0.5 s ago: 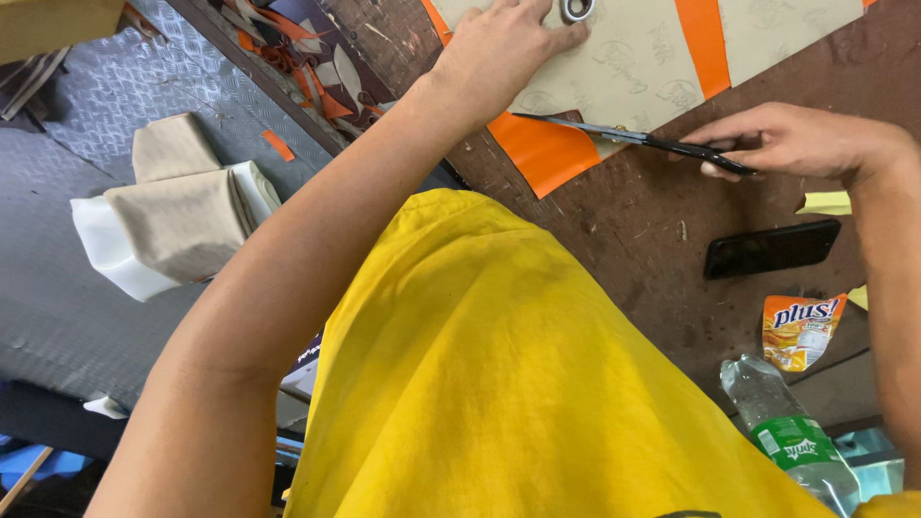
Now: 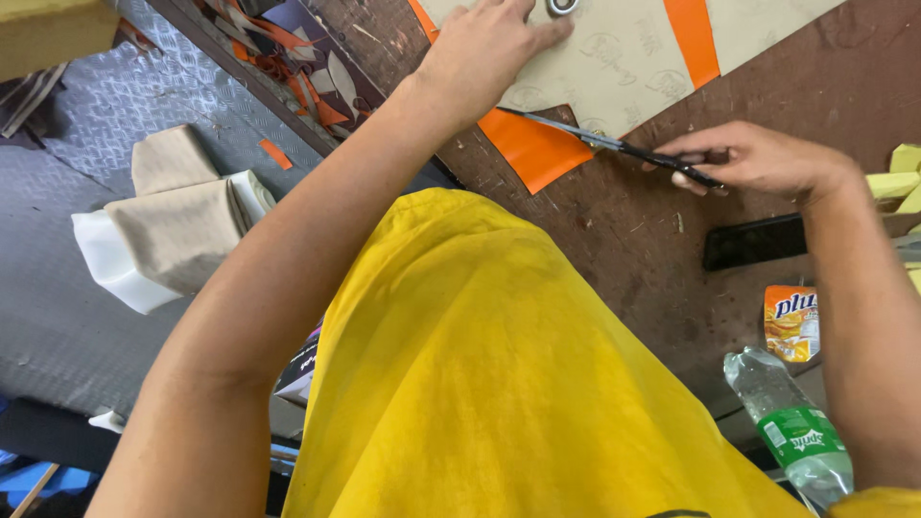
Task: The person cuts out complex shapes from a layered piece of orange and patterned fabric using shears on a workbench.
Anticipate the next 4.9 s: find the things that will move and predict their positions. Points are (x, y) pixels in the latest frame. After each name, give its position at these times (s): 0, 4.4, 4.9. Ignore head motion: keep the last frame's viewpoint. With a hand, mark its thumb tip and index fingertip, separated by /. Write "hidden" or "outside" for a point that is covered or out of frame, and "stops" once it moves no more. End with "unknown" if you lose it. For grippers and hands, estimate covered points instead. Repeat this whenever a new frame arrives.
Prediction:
black-handled shears: (622, 147) (486, 113) (491, 119)
right hand: (681, 178)/(654, 163) (527, 176)/(510, 166) (525, 177)/(507, 168)

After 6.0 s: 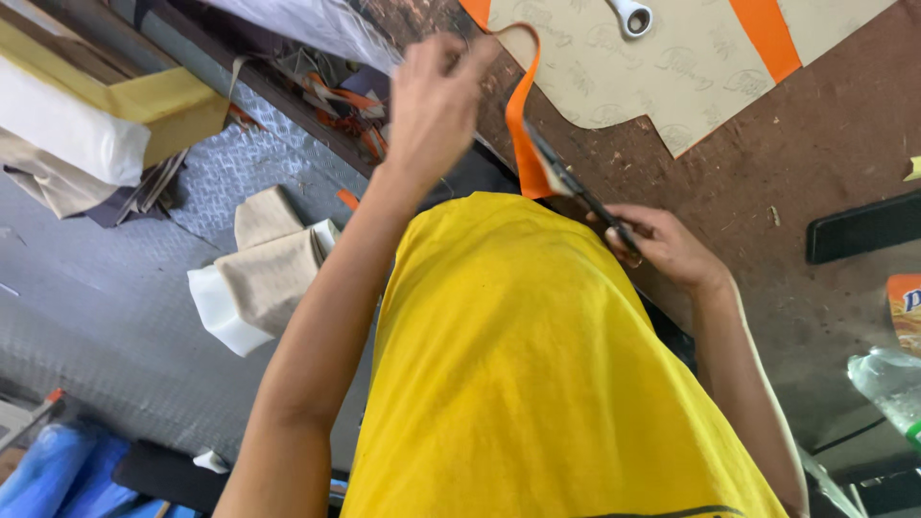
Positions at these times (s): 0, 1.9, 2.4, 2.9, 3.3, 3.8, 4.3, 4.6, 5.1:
black-handled shears: (573, 184) (468, 153) (480, 147) (478, 137) (485, 119) (496, 102) (491, 87) (491, 79) (487, 80)
right hand: (610, 239)/(594, 224) (452, 220)/(447, 203) (472, 215)/(466, 199) (481, 211)/(472, 192) (488, 190)/(479, 173) (513, 172)/(499, 149) (521, 153)/(501, 129) stops

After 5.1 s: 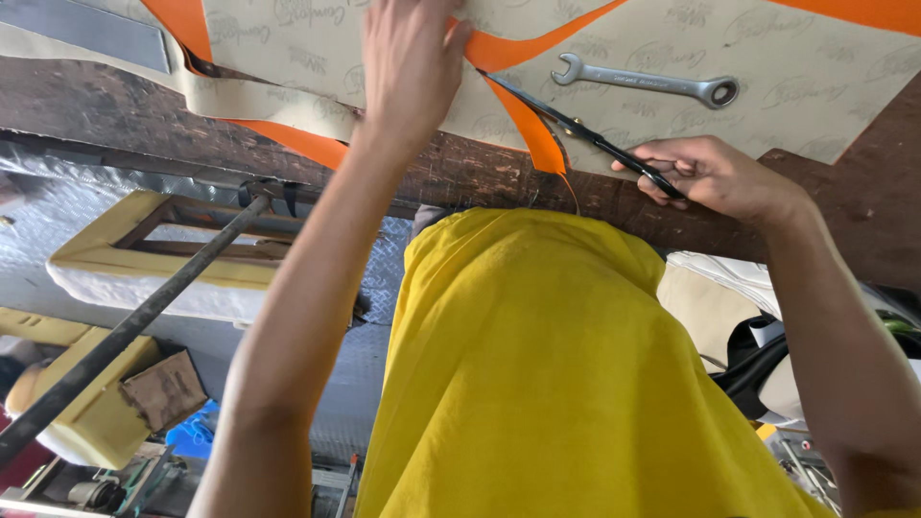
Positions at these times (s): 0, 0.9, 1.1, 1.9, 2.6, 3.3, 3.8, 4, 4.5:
black-handled shears: (583, 131) (604, 154) (635, 178) (897, 135) (629, 143) (561, 112) (563, 106) (560, 106) (566, 114)
layered orange and patterned beige fabric: (309, 55) (286, 67) (291, 71) (370, 65) (406, 86) (447, 88) stops
left hand: (467, 27)/outside (441, 81)/(420, 23) (471, 73)/(458, 31) (494, 94)/(450, 45) (485, 81)/(457, 50) (496, 78)/(448, 32) (497, 75)/(447, 29) (498, 76)/(448, 30) (499, 83)/(442, 27)
right hand: (656, 186)/(618, 166) (666, 212)/(638, 196) (694, 252)/(667, 221) outside/(882, 201) (671, 193)/(645, 184) (596, 175)/(580, 155) (596, 171)/(583, 152) (596, 172)/(581, 150) (610, 191)/(596, 166)

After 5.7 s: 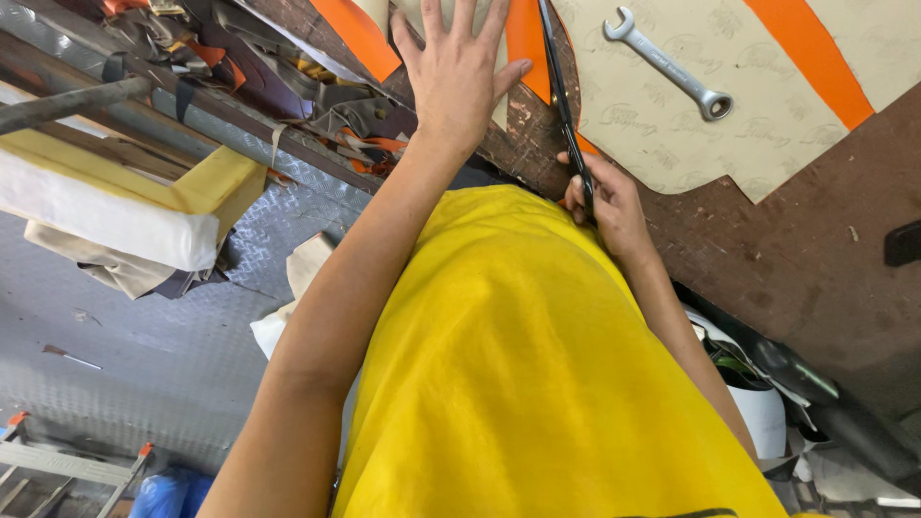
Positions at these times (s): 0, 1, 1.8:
black-handled shears: (563, 108) (559, 91) (556, 85)
right hand: (573, 180)/(562, 159) (567, 163)/(558, 142) (560, 149)/(552, 130)

